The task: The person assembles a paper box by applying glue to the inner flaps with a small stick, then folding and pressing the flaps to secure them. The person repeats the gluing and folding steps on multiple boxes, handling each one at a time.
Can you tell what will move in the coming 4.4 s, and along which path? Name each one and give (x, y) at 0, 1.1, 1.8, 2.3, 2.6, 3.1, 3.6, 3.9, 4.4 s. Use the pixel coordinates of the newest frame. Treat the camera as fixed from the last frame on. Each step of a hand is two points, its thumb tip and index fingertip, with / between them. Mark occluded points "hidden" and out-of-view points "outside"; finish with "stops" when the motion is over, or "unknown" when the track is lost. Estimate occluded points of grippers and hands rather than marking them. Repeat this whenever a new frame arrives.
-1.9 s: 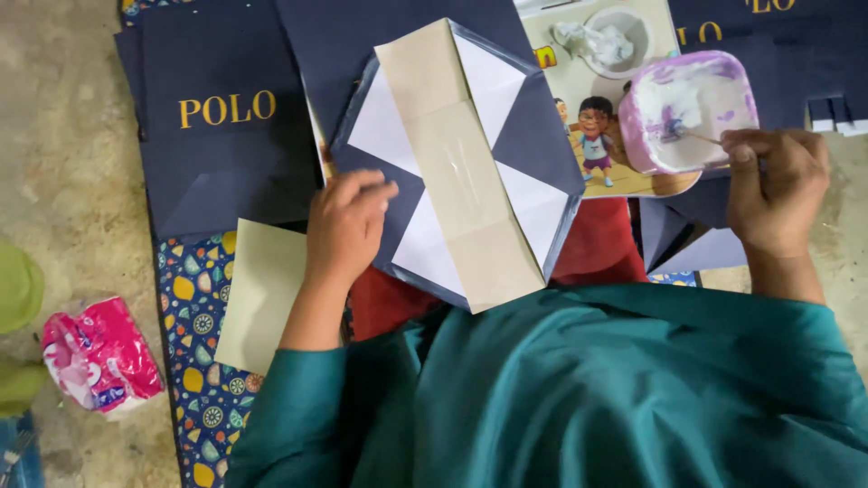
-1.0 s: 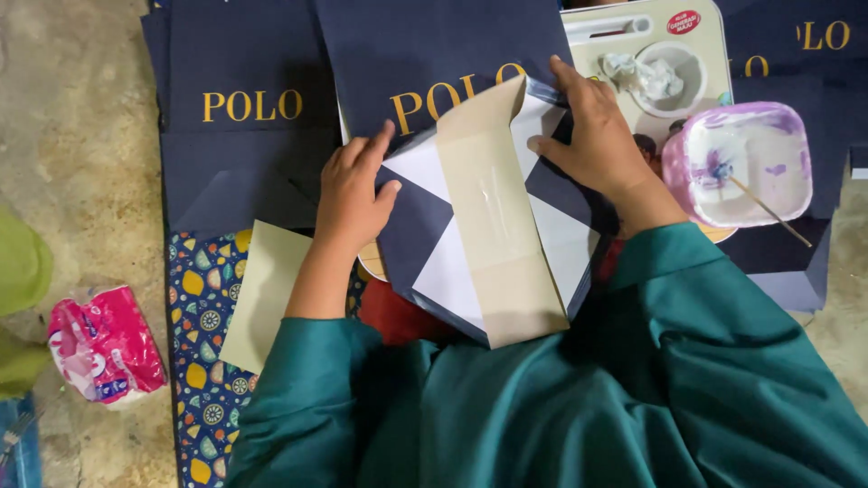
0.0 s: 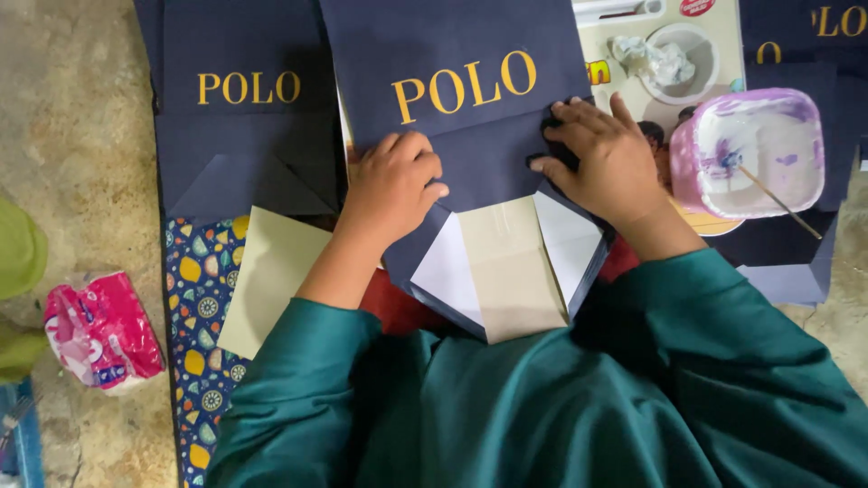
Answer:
navy POLO paper bag: (468, 122) (470, 88) (474, 108) (474, 103) (470, 100) (461, 108) (467, 103) (480, 109) (480, 104)
crumpled white tissue: (637, 56) (556, 100) (548, 158) (540, 181) (437, 182) (459, 198) (441, 189) (556, 132) (563, 146)
left hand: (439, 193)/(432, 180) (441, 181)/(474, 182) (448, 186)/(474, 189) (451, 186)/(478, 169) (396, 123)/(428, 90) (360, 119)/(423, 90) (385, 139)/(432, 102) (473, 192)/(492, 164) (474, 203)/(491, 164)
right hand: (533, 163)/(551, 134) (560, 111)/(563, 94) (556, 166)/(553, 160) (537, 192)/(526, 191) (447, 194)/(433, 190) (470, 217)/(449, 223) (448, 213)/(445, 217) (575, 135)/(559, 134) (592, 147)/(561, 145)

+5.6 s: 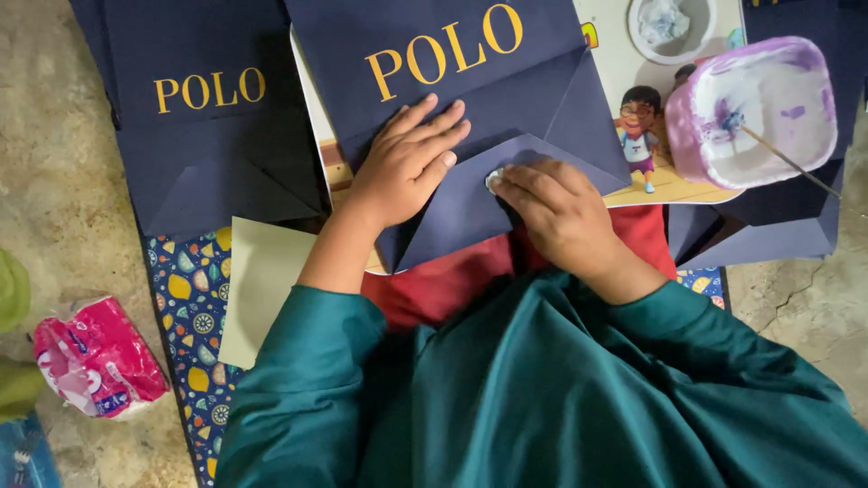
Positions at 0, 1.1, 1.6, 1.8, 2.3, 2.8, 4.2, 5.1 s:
navy POLO paper bag: (450, 79) (449, 63) (445, 65) (443, 67) (446, 75) (444, 74) (445, 60) (455, 62)
crumpled white tissue: (495, 180) (578, 169) (519, 109) (498, 170) (414, 223) (410, 214) (531, 163) (422, 179)
left hand: (453, 154)/(472, 127) (450, 183)/(453, 168) (448, 187)/(452, 170) (448, 189)/(452, 170) (438, 131)/(453, 93) (433, 131)/(450, 92) (540, 261)/(531, 186) (539, 236)/(529, 199)
right hand: (515, 198)/(492, 183) (601, 179)/(580, 170) (535, 112)/(518, 98) (512, 176)/(494, 169) (431, 225)/(411, 222) (431, 227)/(411, 216) (559, 167)/(535, 168) (441, 163)/(424, 165)

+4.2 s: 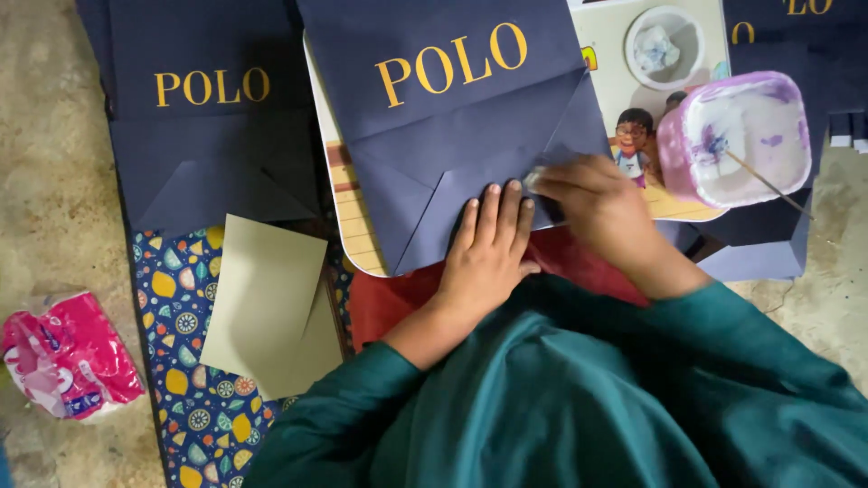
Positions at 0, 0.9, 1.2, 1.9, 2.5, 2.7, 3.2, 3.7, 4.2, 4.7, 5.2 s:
navy POLO paper bag: (454, 79) (461, 81) (452, 79) (449, 54) (456, 85) (460, 76) (454, 78) (448, 74) (442, 79) (443, 74) (426, 71)
crumpled white tissue: (533, 180) (435, 188) (431, 157) (399, 136) (396, 277) (462, 183) (511, 156) (544, 75) (499, 146) (531, 108) (562, 90)
left hand: (536, 274)/(532, 202) (535, 251)/(528, 215) (530, 249)/(526, 216) (524, 225)/(531, 199) (523, 234)/(533, 205) (519, 243)/(518, 216) (530, 249)/(532, 201) (520, 254)/(532, 199) (522, 252)/(527, 203) (521, 249)/(528, 201) (490, 261)/(476, 219)
right hand: (559, 185)/(536, 185) (446, 176)/(430, 176) (442, 161)/(438, 162) (397, 132)/(381, 140) (436, 218)/(426, 203) (476, 205)/(463, 200) (536, 159)/(523, 161) (569, 79)/(550, 74) (519, 147)/(508, 146) (546, 121)/(535, 123) (573, 97)/(577, 85)

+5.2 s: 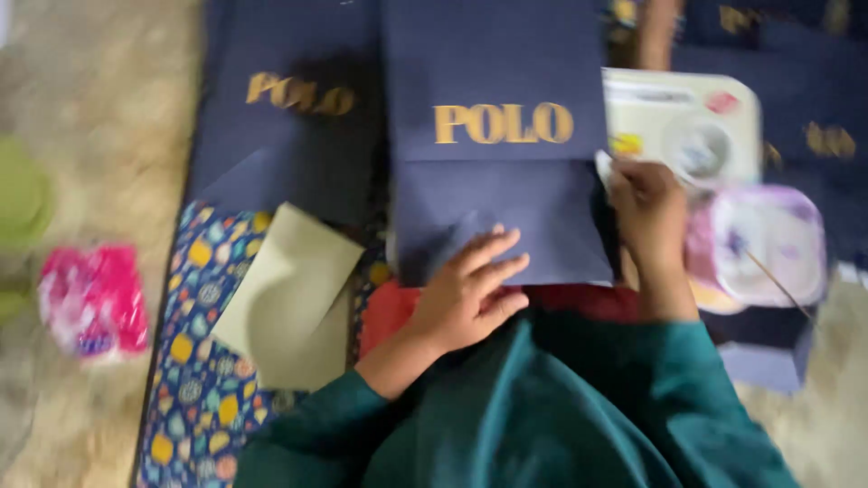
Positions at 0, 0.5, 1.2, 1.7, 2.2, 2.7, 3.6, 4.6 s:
navy POLO paper bag: (499, 125) (382, 104) (273, 97) (292, 117) stops
navy POLO paper bag: (773, 325) (773, 325) (773, 325) (773, 325) (773, 325) (744, 281) outside (525, 167)
crumpled white tissue: (605, 168) (476, 154) (421, 143) (521, 266) (591, 211) (649, 160) stops
left hand: (523, 296)/(519, 255) (300, 219)/(276, 177) (333, 184)/(298, 152) (524, 291)/(520, 241) (591, 213)/(603, 177) (756, 431)/(775, 396) (852, 428)/outside (408, 250)/(406, 219)
right hand: (617, 175)/(622, 165) (485, 163)/(478, 150) (431, 153)/(421, 146) (525, 267)/(525, 254) (696, 361)/(688, 342) (780, 376)/(790, 385) outside (609, 296)/(625, 270)

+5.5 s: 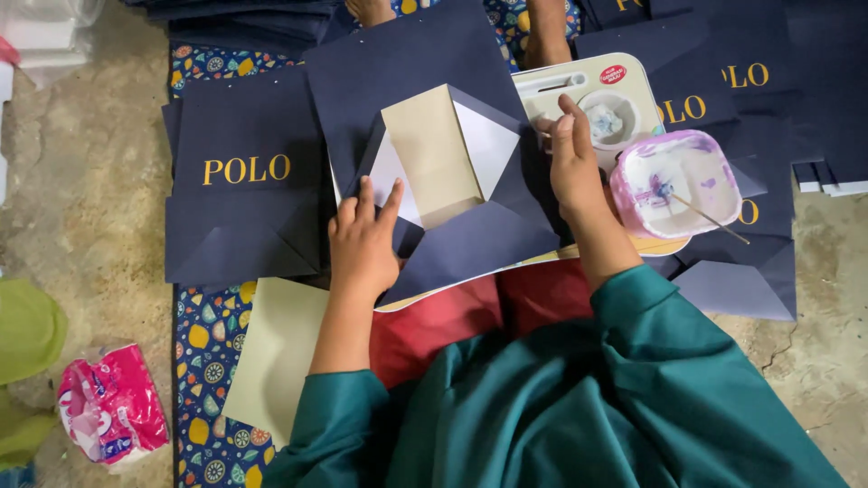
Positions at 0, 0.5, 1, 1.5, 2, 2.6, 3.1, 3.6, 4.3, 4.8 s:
navy POLO paper bag: (427, 149) (429, 161) (432, 164) (421, 174) (446, 170) (432, 184) (437, 254) (438, 195) (431, 160) (429, 160)
beige cardboard insert: (275, 357) (275, 357) (275, 357) (275, 357) (278, 346) (191, 379) (517, 144) (536, 182) (469, 213) (467, 216)
left hand: (401, 263)/(398, 186) (454, 292)/(453, 235) (454, 281)/(429, 239) (324, 261)/(322, 235) (276, 327)/(230, 327) (216, 353)/(205, 352) (429, 230)/(377, 197) (354, 239)/(334, 189) (346, 246)/(329, 195) (350, 244)/(336, 197)
right hand: (564, 112)/(560, 96) (530, 126)/(570, 84) (529, 203)/(527, 163) (491, 228)/(495, 181) (521, 192)/(516, 166) (497, 218)/(491, 195) (590, 204)/(641, 179) (601, 212)/(631, 151) (544, 213)/(569, 161) (536, 219)/(561, 167)

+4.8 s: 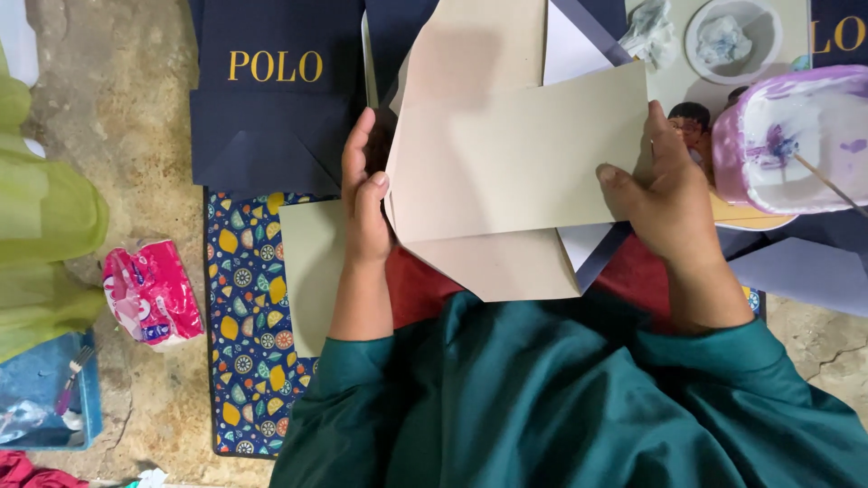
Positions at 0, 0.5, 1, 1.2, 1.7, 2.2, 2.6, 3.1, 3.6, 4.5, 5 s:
navy POLO paper bag: (488, 79) (489, 77) (487, 80) (488, 77) (510, 56) (517, 59) (518, 70) (517, 74) (517, 76) (512, 71) (510, 71)
beige cardboard insert: (522, 156) (522, 154) (524, 153) (530, 153) (557, 151) (568, 149) (569, 145) (570, 145) (568, 147) (565, 148) (554, 155)
left hand: (379, 176)/(368, 116) (380, 174)/(367, 112) (382, 176)/(370, 114) (393, 173)/(381, 113) (441, 161)/(421, 107) (472, 164)/(452, 110) (510, 178)/(500, 124) (515, 179)/(521, 130) (511, 183)/(516, 138) (517, 185)/(536, 139) (516, 189)/(534, 145)
right hand: (609, 170)/(657, 105) (606, 166)/(655, 105) (608, 166)/(658, 105) (613, 166)/(665, 104) (617, 163)/(671, 100) (615, 165)/(669, 99) (620, 164)/(672, 99) (621, 167)/(671, 102) (617, 165)/(669, 100) (585, 146)/(585, 114) (574, 170)/(570, 125)

